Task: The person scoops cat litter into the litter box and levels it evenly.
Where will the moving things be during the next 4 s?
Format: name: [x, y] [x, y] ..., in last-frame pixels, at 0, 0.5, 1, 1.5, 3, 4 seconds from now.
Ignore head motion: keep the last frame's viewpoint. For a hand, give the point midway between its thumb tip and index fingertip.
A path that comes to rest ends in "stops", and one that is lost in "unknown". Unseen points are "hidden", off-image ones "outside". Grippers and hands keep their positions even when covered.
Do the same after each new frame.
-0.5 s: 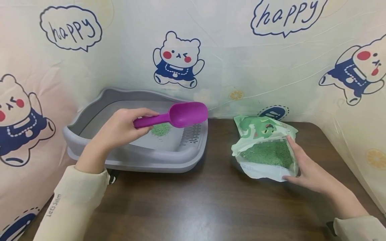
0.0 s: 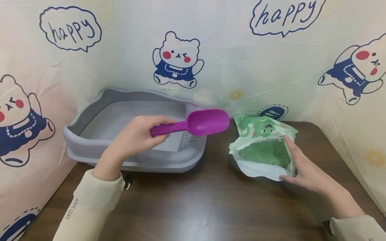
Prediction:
purple plastic scoop: [200, 124] [219, 136] [233, 149] [242, 158] [248, 157] [248, 156]
left hand: [167, 131] [185, 141] [199, 152] [211, 160] [225, 159] [225, 158]

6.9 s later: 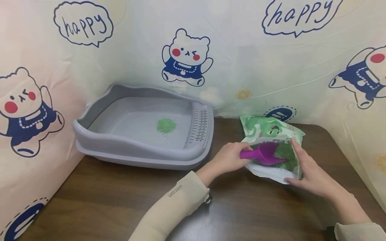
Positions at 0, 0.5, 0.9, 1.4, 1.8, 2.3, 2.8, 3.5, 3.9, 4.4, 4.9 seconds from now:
purple plastic scoop: [264, 154] [264, 155] [264, 155] [265, 155] [266, 156] [266, 157] [263, 155] [255, 148] [247, 144] [236, 138] [224, 133]
left hand: [245, 156] [241, 158] [238, 159] [235, 160] [235, 160] [234, 161] [230, 159] [221, 153] [214, 150] [204, 146] [194, 142]

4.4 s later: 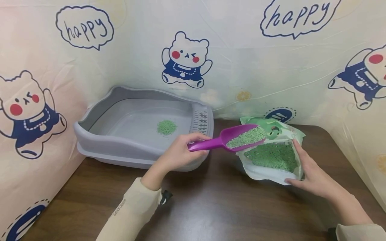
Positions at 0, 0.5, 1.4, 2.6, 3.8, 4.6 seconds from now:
purple plastic scoop: [235, 139] [223, 134] [198, 124] [166, 112] [157, 110] [156, 114]
left hand: [203, 147] [193, 143] [170, 135] [139, 124] [132, 118] [133, 119]

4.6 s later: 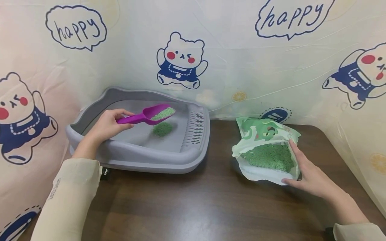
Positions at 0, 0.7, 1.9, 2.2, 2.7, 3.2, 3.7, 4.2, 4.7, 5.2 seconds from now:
purple plastic scoop: [151, 116] [151, 119] [147, 118] [146, 117] [146, 116] [146, 115] [145, 114] [149, 115] [155, 114] [163, 113]
left hand: [127, 121] [128, 122] [125, 119] [124, 118] [124, 116] [124, 115] [123, 114] [124, 116] [128, 117] [136, 117]

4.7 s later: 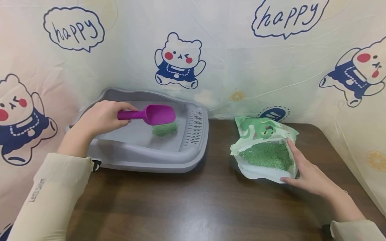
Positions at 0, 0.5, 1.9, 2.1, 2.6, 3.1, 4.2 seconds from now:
purple plastic scoop: [153, 114] [161, 113] [206, 126] [213, 129] [233, 141] [243, 152] [249, 160]
left hand: [127, 118] [134, 118] [178, 134] [184, 137] [201, 146] [211, 156] [225, 162]

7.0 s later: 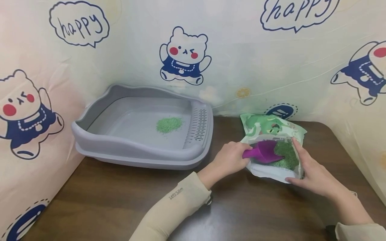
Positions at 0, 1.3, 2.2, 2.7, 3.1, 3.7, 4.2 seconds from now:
left hand: [244, 154] [250, 154] [246, 158] [240, 160] [238, 159] [237, 160] [233, 162]

